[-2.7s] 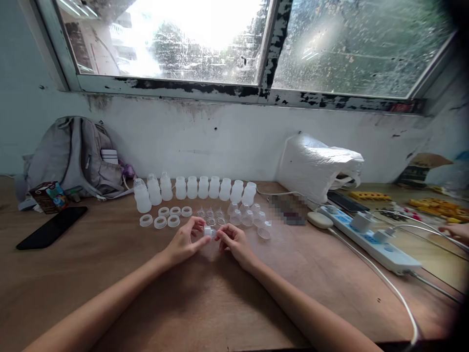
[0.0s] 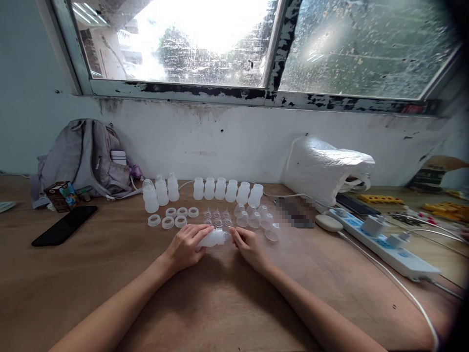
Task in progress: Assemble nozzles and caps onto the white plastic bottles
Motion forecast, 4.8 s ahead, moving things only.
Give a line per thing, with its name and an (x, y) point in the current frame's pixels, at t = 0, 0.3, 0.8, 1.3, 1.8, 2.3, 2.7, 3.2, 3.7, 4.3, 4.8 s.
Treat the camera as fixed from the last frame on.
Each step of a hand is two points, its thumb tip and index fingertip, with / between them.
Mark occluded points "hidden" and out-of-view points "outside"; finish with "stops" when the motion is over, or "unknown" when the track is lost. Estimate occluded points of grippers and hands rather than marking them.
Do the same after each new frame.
white plastic bottle: (208, 239) (209, 241) (210, 254) (214, 246) (209, 241) (209, 241) (210, 245) (212, 251) (218, 258) (217, 249) (207, 236)
white screw ring with clear nozzle: (221, 237) (221, 239) (224, 238) (225, 233) (221, 233) (221, 235) (224, 241) (227, 246) (233, 253) (230, 242) (208, 218)
clear dome cap: (272, 233) (272, 233) (272, 233) (272, 233) (271, 230) (235, 229) (232, 241) (233, 245) (239, 252) (236, 241) (209, 212)
left hand: (202, 245)/(215, 229) (203, 249)/(216, 231) (218, 251)/(221, 241) (219, 254)/(219, 229) (213, 249)/(213, 228) (212, 250)/(214, 230) (214, 257)/(216, 234) (220, 263)/(220, 238) (220, 269)/(225, 242) (220, 260)/(221, 235) (213, 250)/(210, 228)
right hand: (232, 230)/(235, 244) (229, 233)/(236, 246) (229, 240)/(220, 229) (227, 241)/(223, 226) (269, 222)/(273, 217) (243, 220)/(240, 222) (238, 230)/(230, 236) (239, 231)/(235, 245) (247, 239)/(236, 252) (238, 231)/(233, 242) (233, 234)/(222, 225)

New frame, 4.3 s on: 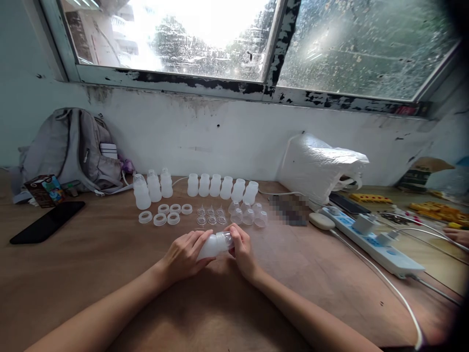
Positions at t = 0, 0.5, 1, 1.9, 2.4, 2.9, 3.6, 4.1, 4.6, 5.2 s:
white plastic bottle: (210, 247) (200, 233) (197, 230) (179, 184) stops
white screw ring with clear nozzle: (223, 241) (201, 215) (198, 211) (180, 171) stops
clear dome cap: (229, 240) (202, 209) (198, 206) (180, 167) stops
white screw ring: (174, 218) (174, 218) (174, 218) (174, 218) (174, 218) (174, 218) (185, 231) (196, 234) (202, 238) (211, 254)
clear nozzle: (222, 219) (222, 219) (222, 219) (222, 219) (222, 219) (222, 219) (222, 219) (223, 224) (203, 251) (210, 253)
left hand: (212, 259)/(214, 233) (205, 248)/(203, 225) (206, 246)/(195, 211) (184, 166)/(183, 163) (182, 170)/(182, 166) (184, 198)/(179, 198) (187, 231)/(191, 226) (196, 232)/(202, 227) (198, 228)/(203, 231) (207, 265)/(215, 243)
right hand: (232, 229)/(226, 240) (226, 232)/(215, 223) (223, 234)/(216, 232) (215, 243)/(213, 245) (216, 242)/(213, 245) (216, 242)/(213, 244) (221, 232)/(218, 218) (226, 230)/(221, 220) (208, 255)/(202, 248) (217, 256)/(213, 243)

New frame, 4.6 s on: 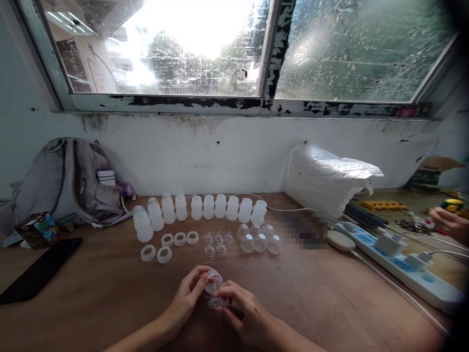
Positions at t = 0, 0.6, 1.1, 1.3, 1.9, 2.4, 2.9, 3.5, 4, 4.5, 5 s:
white plastic bottle: (196, 207) (196, 207) (196, 207) (196, 207) (196, 207) (196, 207) (196, 207) (196, 207) (196, 207) (196, 210) (196, 262)
white screw ring: (213, 282) (224, 301) (226, 297) (228, 298) (217, 281) (220, 283) (212, 278) (210, 282) (226, 250) (226, 250) (224, 258)
clear nozzle: (216, 301) (223, 301) (225, 294) (226, 295) (217, 280) (220, 283) (214, 276) (216, 281) (233, 252) (232, 251) (231, 257)
left hand: (208, 275)/(214, 275) (224, 328)/(230, 293) (224, 311)/(231, 289) (229, 328)/(231, 287) (217, 306)/(223, 271) (223, 312)/(226, 278) (207, 287)/(216, 276) (208, 289)/(213, 276) (214, 242)/(212, 233) (199, 206)/(197, 205) (193, 267)/(198, 262)
right hand: (223, 310)/(215, 300) (232, 304)/(226, 288) (234, 300)/(231, 292) (234, 296)/(232, 292) (222, 279)/(218, 271) (225, 279)/(217, 271) (223, 284)/(218, 268) (224, 284)/(218, 278) (238, 254)/(237, 255) (239, 253)/(238, 253) (235, 259)/(235, 259)

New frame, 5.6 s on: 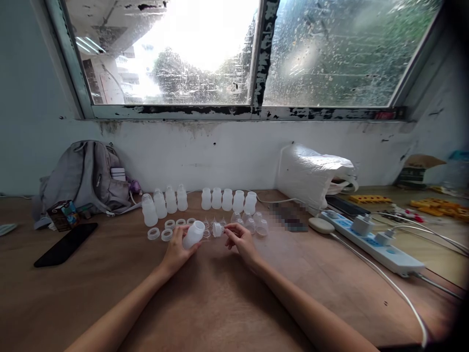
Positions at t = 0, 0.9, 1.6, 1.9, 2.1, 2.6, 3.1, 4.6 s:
white plastic bottle: (193, 235) (199, 241) (198, 245) (199, 251) (203, 249) (207, 262) (211, 266) (203, 247)
white screw ring: (217, 230) (215, 237) (214, 239) (214, 241) (219, 241) (222, 245) (224, 246) (215, 239)
clear nozzle: (222, 230) (220, 236) (219, 237) (219, 238) (223, 239) hidden hidden (220, 237)
left hand: (198, 242)/(192, 227) (200, 251)/(199, 235) (200, 252)/(201, 239) (201, 248)/(203, 245) (205, 254)/(205, 241) (211, 253)/(219, 257) (213, 254)/(224, 267) (207, 256)/(205, 234)
right hand: (226, 229)/(226, 230) (224, 232)/(224, 235) (223, 232)/(227, 242) (220, 241)/(214, 233) (221, 235)/(216, 238) (219, 238)/(211, 232) (221, 236)/(213, 234) (240, 228)/(234, 221)

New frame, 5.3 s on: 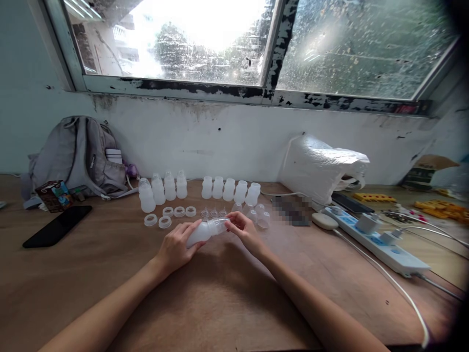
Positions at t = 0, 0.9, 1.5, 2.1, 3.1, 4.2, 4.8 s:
white plastic bottle: (199, 234) (205, 249) (205, 250) (206, 242) (199, 191) (195, 188) (193, 187)
white screw ring: (213, 228) (222, 242) (221, 243) (209, 224) (198, 174) (194, 176) (193, 176)
clear nozzle: (219, 225) (227, 241) (218, 227) (210, 215) hidden hidden (193, 172)
clear dome cap: (221, 225) (228, 241) (227, 242) (210, 216) (198, 167) (194, 171) (193, 172)
left hand: (202, 242)/(202, 220) (209, 259)/(211, 233) (209, 259)/(212, 234) (210, 252)/(209, 228) (206, 178)/(203, 163) (199, 179)/(197, 168) (191, 219)/(193, 208)
right hand: (227, 223)/(226, 219) (228, 227)/(227, 242) (224, 229)/(228, 243) (228, 226)/(217, 220) (223, 227)/(216, 228) (220, 229)/(216, 232) (223, 230)/(218, 221)

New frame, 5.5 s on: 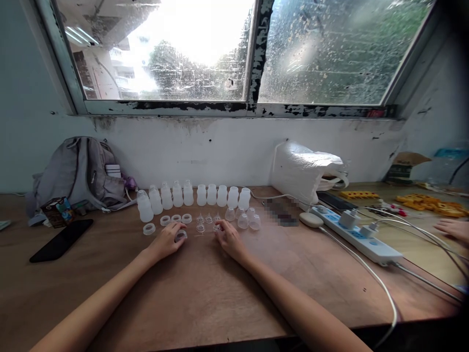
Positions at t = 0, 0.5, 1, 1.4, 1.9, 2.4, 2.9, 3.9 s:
white screw ring: (181, 235) (197, 233) (204, 239) (209, 242) (211, 241) (210, 244) (211, 245) (207, 243)
clear nozzle: (210, 228) (212, 235) (206, 242) (210, 243) (212, 242) (211, 245) (211, 246) (208, 243)
left hand: (184, 237)/(187, 229) (198, 228)/(202, 227) (201, 232)/(208, 232) (208, 238)/(214, 234) (208, 239)/(214, 235) (204, 239)/(214, 235) (205, 240)/(215, 235) (204, 233)/(210, 235)
right hand: (217, 232)/(214, 226) (219, 236)/(215, 233) (212, 243)/(211, 239) (212, 244)/(212, 235) (211, 241)/(211, 235) (211, 244)/(211, 245) (211, 243)/(212, 246) (211, 239)/(212, 240)

